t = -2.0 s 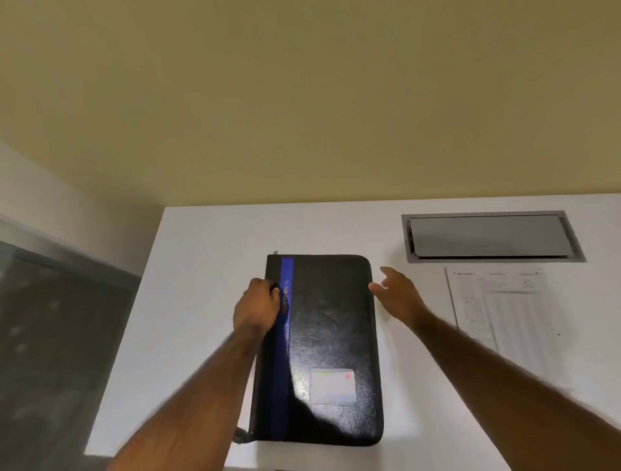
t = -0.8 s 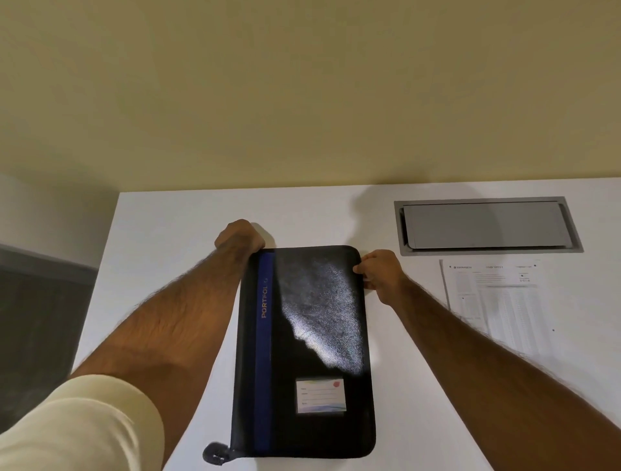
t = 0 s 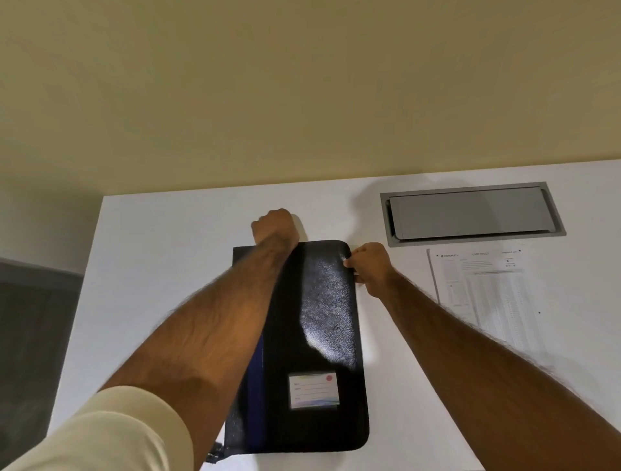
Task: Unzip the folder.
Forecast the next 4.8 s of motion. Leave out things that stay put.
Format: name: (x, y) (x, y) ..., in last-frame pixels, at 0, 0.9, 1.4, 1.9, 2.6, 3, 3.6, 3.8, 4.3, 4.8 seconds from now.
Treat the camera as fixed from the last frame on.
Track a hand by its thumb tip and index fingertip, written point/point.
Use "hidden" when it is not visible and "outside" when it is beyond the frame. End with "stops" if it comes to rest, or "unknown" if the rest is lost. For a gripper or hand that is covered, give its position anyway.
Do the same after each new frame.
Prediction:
left hand: (282, 234)/(280, 227) (325, 246)/(327, 248) (322, 244)/(327, 243) (320, 241)/(323, 242) (318, 241)/(323, 241) (319, 243)/(324, 243) (328, 270)/(318, 246) (342, 391)/(315, 335) (330, 449)/(298, 388) (334, 448)/(301, 388)
right hand: (347, 268)/(348, 261) (363, 259)/(354, 253) (357, 253)/(352, 257) (354, 250)/(349, 253) (365, 259)/(356, 264) (370, 301)/(365, 304) (376, 344)/(370, 349) (375, 344)/(371, 350) (371, 340)/(370, 348) (374, 388)/(373, 386)

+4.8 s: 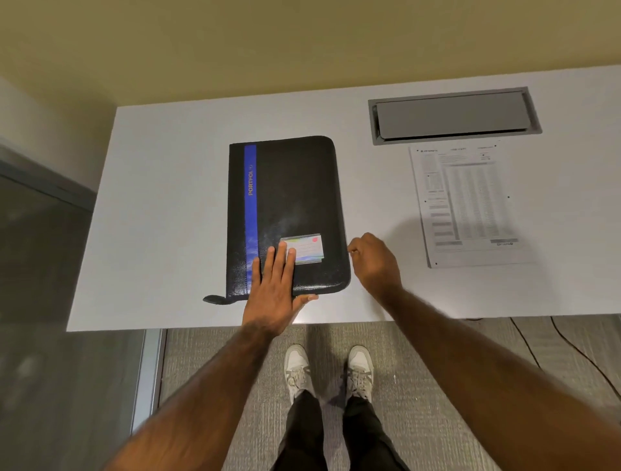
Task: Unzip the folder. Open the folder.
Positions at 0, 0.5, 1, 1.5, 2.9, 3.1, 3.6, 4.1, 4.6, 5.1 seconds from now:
black zip folder with blue stripe: (286, 216) (285, 216) (285, 216) (281, 216) (281, 218) (281, 216) (257, 211) (203, 221) (219, 226) (213, 220)
left hand: (314, 291)/(288, 250) (316, 291)/(289, 251) (317, 307)/(296, 302) (329, 294)/(315, 299) (220, 307)/(201, 307) (219, 308)/(192, 299) (203, 197)/(233, 208) (116, 199)/(136, 201) (95, 231)/(97, 230) (128, 235)/(106, 222)
right hand: (351, 251)/(351, 252) (339, 307)/(338, 305) (354, 257)/(351, 262) (339, 273)/(340, 271) (334, 271)/(337, 278) (335, 266)/(337, 270) (231, 258)/(241, 255) (234, 270)/(245, 238) (306, 277)/(311, 251) (286, 271)/(310, 227)

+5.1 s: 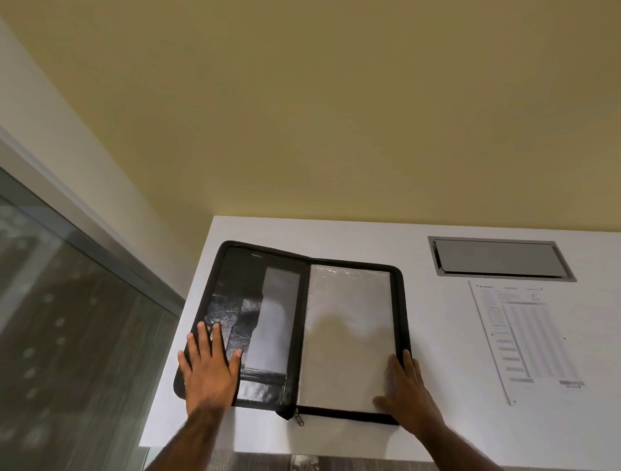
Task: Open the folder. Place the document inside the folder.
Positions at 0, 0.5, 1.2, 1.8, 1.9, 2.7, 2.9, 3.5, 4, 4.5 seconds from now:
printed paper document: (524, 340) (524, 340) (524, 340) (524, 340) (524, 340) (532, 343) (537, 340) (568, 320) (587, 299) (588, 308)
left hand: (235, 346)/(211, 328) (235, 374)/(210, 355) (326, 336)/(297, 311) (526, 370)/(495, 308) (527, 376)/(498, 310) (515, 380)/(495, 317) (513, 380)/(494, 318) (559, 305)/(542, 293) (587, 295)/(573, 282) (594, 300)/(574, 287)
right hand: (374, 396)/(394, 351) (377, 396)/(396, 346) (469, 380)/(482, 343) (557, 327)/(563, 292) (556, 321)/(560, 285) (540, 306)/(541, 282) (557, 306)/(568, 289) (620, 330)/(602, 312) (614, 319)/(620, 302) outside

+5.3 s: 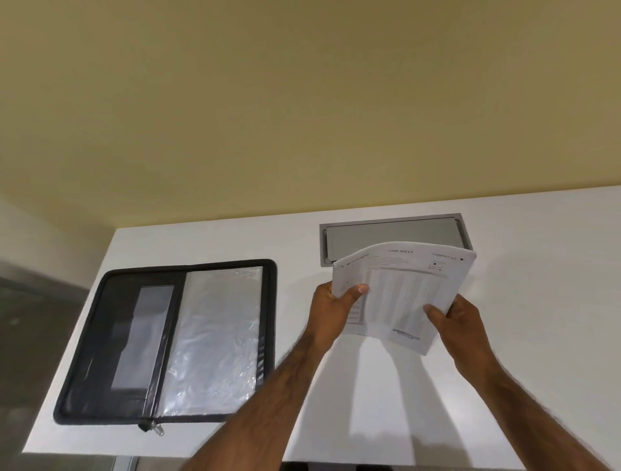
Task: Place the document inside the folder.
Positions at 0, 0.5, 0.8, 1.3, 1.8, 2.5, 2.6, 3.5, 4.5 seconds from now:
printed paper document: (400, 294) (271, 283) (246, 276) (251, 254) (200, 204) (180, 224) (181, 228) (194, 239) (198, 242)
left hand: (366, 285)/(363, 276) (236, 266)/(241, 263) (196, 277)/(197, 268) (201, 284)/(201, 281) (203, 287)/(205, 280) (210, 272)/(213, 272) (212, 270)/(214, 271) (219, 258)/(222, 260) (220, 261)/(224, 265)
right hand: (426, 308)/(424, 293) (305, 278)/(301, 270) (276, 273)/(268, 261) (276, 251)/(272, 241) (232, 201)/(233, 198) (201, 212)/(201, 210) (201, 215)/(203, 213) (211, 226)/(215, 226) (224, 235)/(228, 240)

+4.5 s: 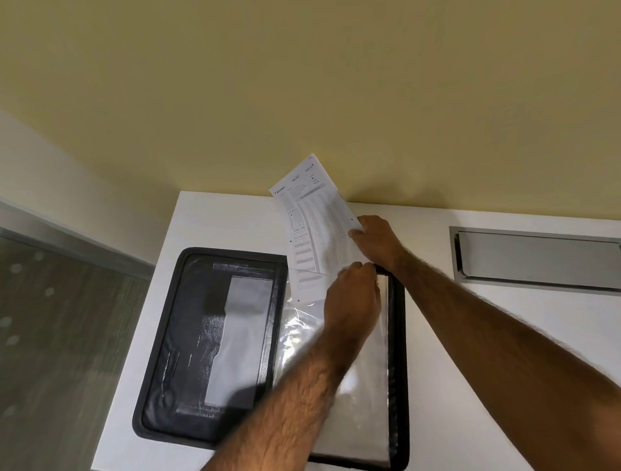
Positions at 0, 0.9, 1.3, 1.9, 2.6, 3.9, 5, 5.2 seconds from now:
printed paper document: (317, 233) (329, 261) (327, 265) (335, 288) (331, 306) (341, 346) (342, 355) (342, 355)
left hand: (372, 273)/(373, 276) (375, 271)/(377, 272) (374, 267)/(375, 272) (366, 259)/(365, 262) (356, 240)/(346, 231) (326, 283)/(331, 263) (323, 361)/(303, 325) (322, 364)/(305, 327)
right hand: (353, 230)/(354, 235) (357, 256)/(358, 258) (372, 246)/(366, 242) (376, 286)/(371, 295) (378, 281)/(375, 288) (377, 264)/(373, 266) (398, 338)/(405, 322) (396, 357)/(405, 334)

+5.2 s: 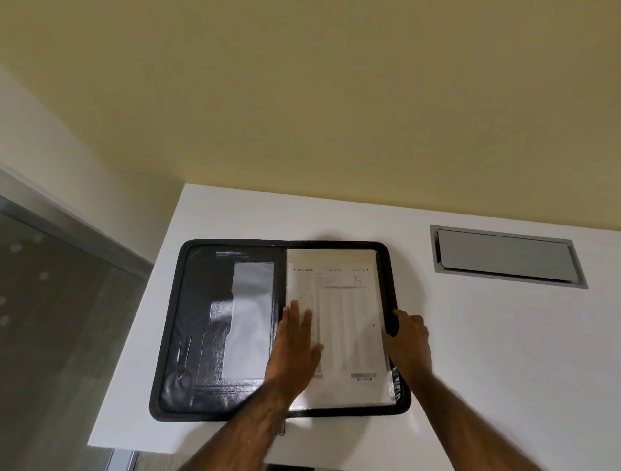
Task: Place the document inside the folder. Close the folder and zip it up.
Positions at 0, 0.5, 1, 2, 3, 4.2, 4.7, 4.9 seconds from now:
black zip folder with blue stripe: (280, 327) (284, 330) (283, 333) (281, 381) (358, 332) (352, 334) stops
left hand: (319, 340)/(304, 307) (180, 383)/(159, 387) (148, 356)/(153, 368) (154, 381)/(229, 341) (344, 408)/(318, 374) (285, 436)/(288, 429) (284, 429)/(285, 429) (282, 423)/(282, 425)
right hand: (386, 334)/(393, 315) (392, 369)/(398, 339) (390, 380)/(398, 356) (215, 379)/(234, 330) (414, 382)/(404, 362) (286, 443)/(295, 452) (296, 425)/(305, 421) (313, 421)/(319, 418)

